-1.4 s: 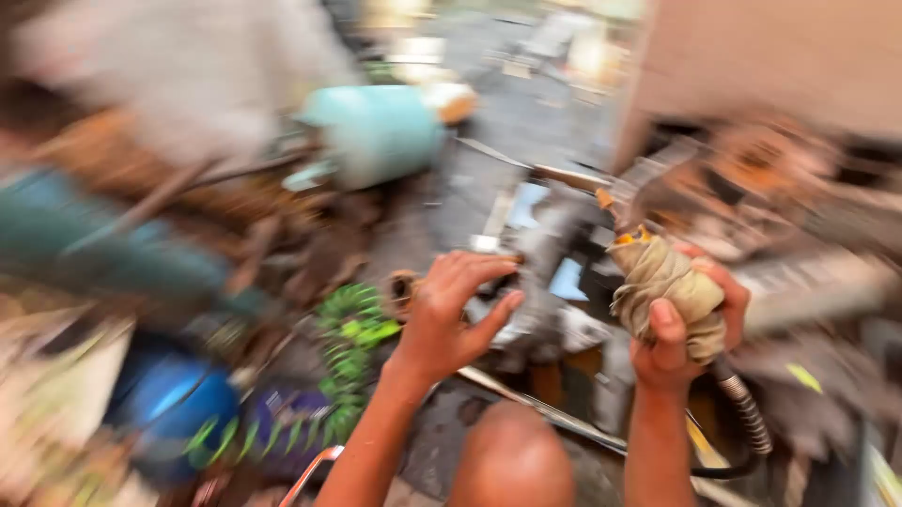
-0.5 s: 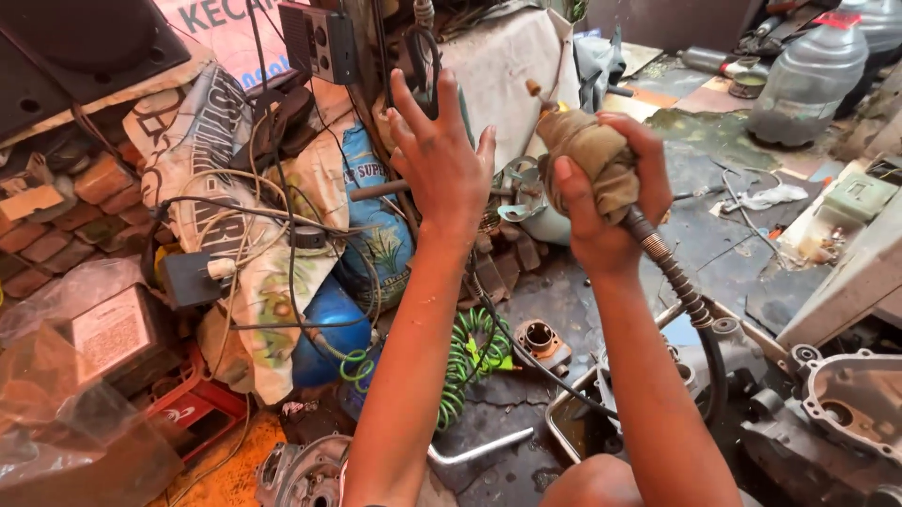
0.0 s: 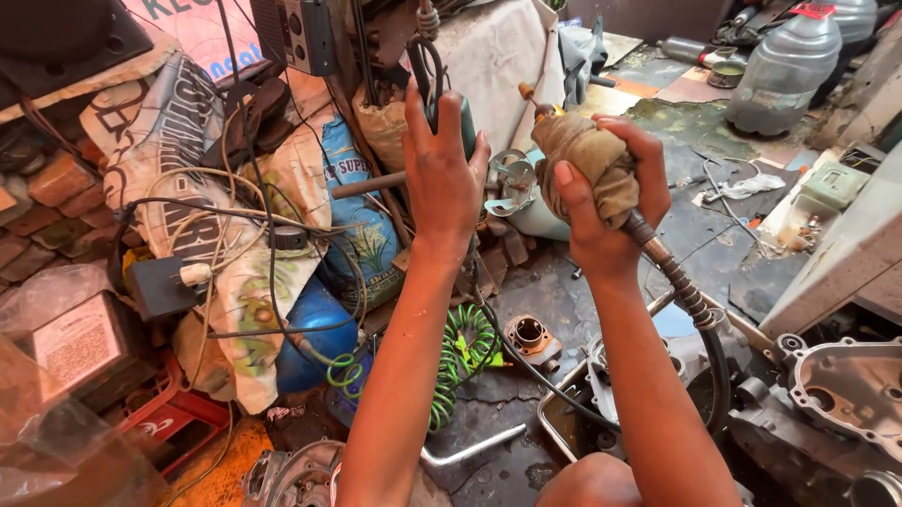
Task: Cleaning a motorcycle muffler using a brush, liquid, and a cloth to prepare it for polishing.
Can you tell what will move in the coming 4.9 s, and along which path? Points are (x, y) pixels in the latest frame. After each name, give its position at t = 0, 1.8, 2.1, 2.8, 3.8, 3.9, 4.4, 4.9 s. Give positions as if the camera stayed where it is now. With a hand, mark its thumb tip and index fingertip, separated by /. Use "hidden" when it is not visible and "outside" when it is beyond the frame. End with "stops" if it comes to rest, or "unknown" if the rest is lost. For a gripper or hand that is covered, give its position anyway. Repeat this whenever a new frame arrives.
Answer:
cloth-wrapped rotary grinder handpiece: (588, 166) outside outside (658, 347) (556, 360) (559, 372) (552, 378) (537, 396)
left hand: (480, 132)/(460, 108) (534, 184)/(471, 178) (759, 290)/(736, 264) (667, 347)/(645, 316) (570, 364)/(561, 351) (572, 380)/(570, 364) (566, 397)/(561, 369) (540, 406)/(555, 389)
right hand: (567, 165)/(605, 132) outside outside (651, 367)/(677, 328) (603, 383)/(605, 377) (587, 388)/(589, 366) (570, 345)/(568, 337) (555, 342)/(554, 345)

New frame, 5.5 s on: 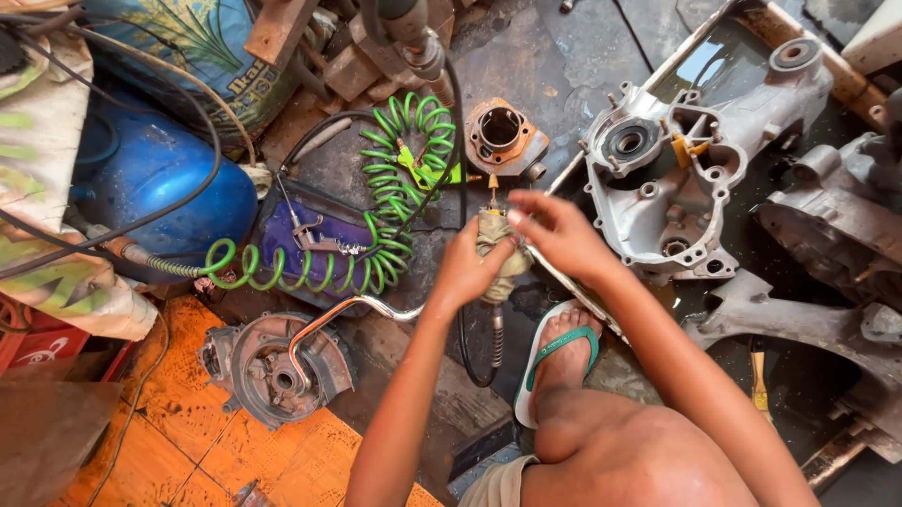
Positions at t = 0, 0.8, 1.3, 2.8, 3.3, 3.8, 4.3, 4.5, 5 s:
cloth-wrapped rotary grinder handpiece: (496, 253) (511, 271) (517, 292) stops
left hand: (519, 239)/(499, 229) (532, 274)/(496, 248) outside outside outside outside outside outside outside
right hand: (512, 218)/(507, 194) (658, 324)/(645, 300) outside outside outside outside outside outside outside

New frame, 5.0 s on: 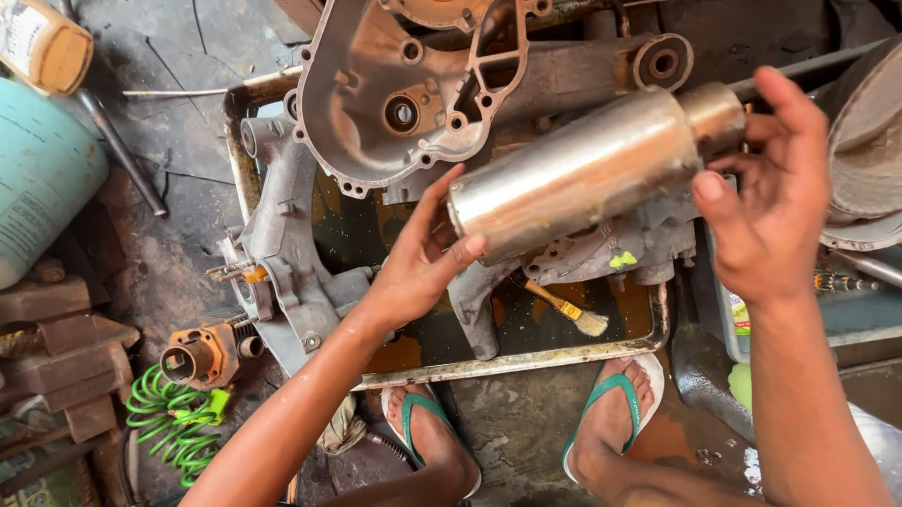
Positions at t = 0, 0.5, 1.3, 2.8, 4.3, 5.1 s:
wooden paintbrush with black tip: (567, 308) (567, 308) (567, 308) (542, 295) (670, 354) (758, 389)
left hand: (480, 239)/(464, 168) (478, 240)/(448, 192) (498, 267)/(466, 190) (511, 271)/(508, 212) (640, 303)/(643, 295) (627, 320)/(622, 304)
right hand: (703, 176)/(760, 78) (681, 179)/(741, 92) (586, 260)/(648, 166) (549, 315)/(561, 293) (673, 359)/(674, 362) (761, 392)/(773, 381)

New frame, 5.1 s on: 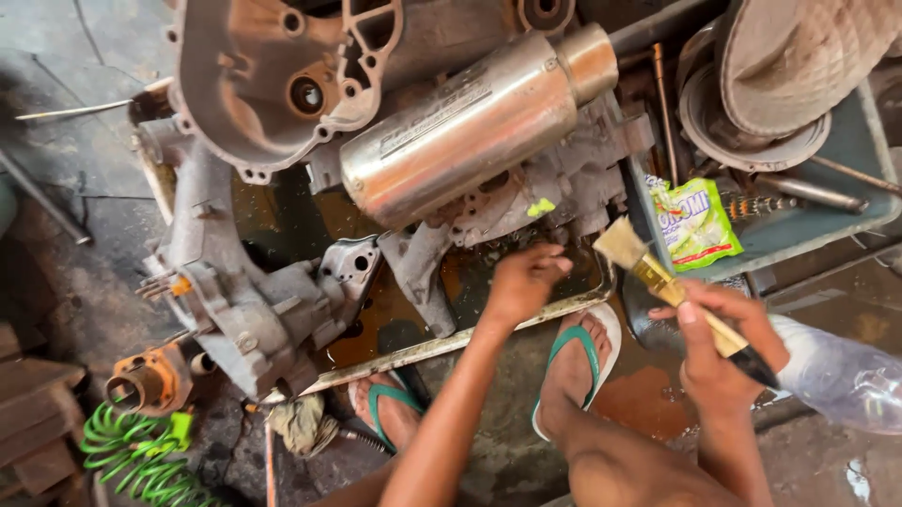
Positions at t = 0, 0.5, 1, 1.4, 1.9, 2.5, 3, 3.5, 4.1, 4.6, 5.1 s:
stainless steel motorcycle muffler: (472, 130) (472, 130) (472, 130) (472, 130) (476, 120) (480, 119) (477, 111) (474, 106) (463, 119) (464, 126) (467, 128)
wooden paintbrush with black tip: (684, 303) (635, 251) (667, 232) (621, 193) (521, 239) (471, 288) (529, 228) (608, 74) (512, 227) (442, 260) (415, 280)
left hand: (567, 265)/(563, 252) (467, 335)/(462, 314) (381, 277)/(350, 236) (420, 248)/(354, 118) (434, 224)/(372, 122) (435, 232)/(374, 125) (445, 223)/(377, 132) (459, 221)/(383, 139) (435, 233)/(368, 146) (425, 236)/(365, 147) (424, 237)/(368, 149)
right hand: (687, 306)/(696, 293) (614, 246)/(622, 233) (674, 242)/(679, 222) (602, 187)/(637, 161) (519, 205)/(516, 236) (452, 280)/(447, 268) (512, 276)/(509, 235) (611, 70)/(636, 56) (533, 235)/(530, 197) (449, 251)/(444, 243) (440, 272)/(431, 242)

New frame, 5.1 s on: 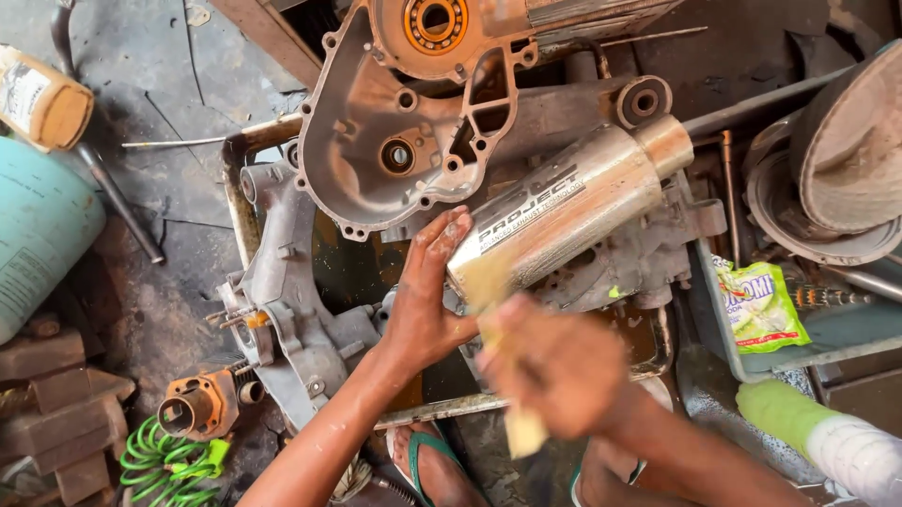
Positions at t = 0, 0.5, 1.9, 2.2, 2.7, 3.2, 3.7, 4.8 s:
stainless steel motorcycle muffler: (564, 211) (556, 206) (567, 220) (572, 217) (580, 222) (579, 214) (576, 209) (564, 212)
wooden paintbrush with black tip: (505, 352) (532, 379) (714, 290) (604, 342) (722, 307) (729, 284) (732, 248) (751, 225)
left hand: (504, 304)/(468, 221) (504, 304)/(460, 213) (511, 306)/(474, 211) (508, 312)/(475, 215) (512, 300)/(487, 237) (505, 281)/(495, 249) (512, 289)/(497, 251) (518, 305)/(490, 249)
right hand: (526, 346)/(522, 316) (529, 362)/(529, 348) (681, 291)/(697, 279) (612, 369)/(588, 349) (697, 315)/(674, 307) (692, 285)/(694, 294) (706, 253)/(698, 271) (713, 223)/(731, 210)

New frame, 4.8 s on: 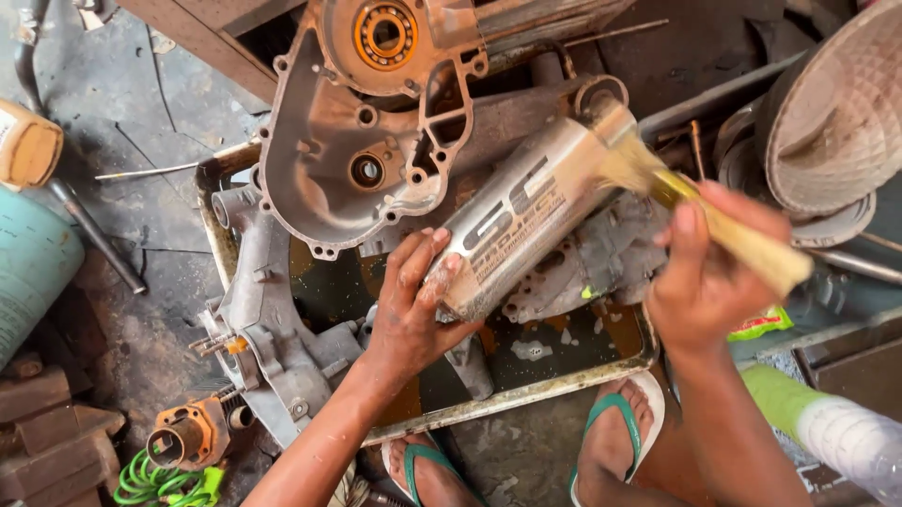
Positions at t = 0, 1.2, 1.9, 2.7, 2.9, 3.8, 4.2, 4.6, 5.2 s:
stainless steel motorcycle muffler: (524, 214) (529, 214) (523, 216) (516, 219) (511, 218) (496, 215) stops
wooden paintbrush with black tip: (705, 214) (547, 355) (539, 383) (582, 396) (751, 439) (698, 375) (565, 447) (547, 429) (590, 471)
left hand: (491, 309)/(452, 258) (483, 317)/(435, 241) (480, 310)/(433, 232) (479, 318)/(426, 227) (476, 311)/(426, 221) (587, 390)/(601, 356) (525, 475)/(534, 438) (519, 445)/(522, 412) (719, 423)/(735, 386)
right hand: (667, 216)/(685, 200) (525, 366)/(533, 345) (514, 374)/(509, 359) (541, 391)/(533, 378) (641, 380)/(648, 361) (637, 349)/(639, 341) (549, 442)/(554, 434) (558, 411)/(556, 383) (749, 402)/(755, 389)

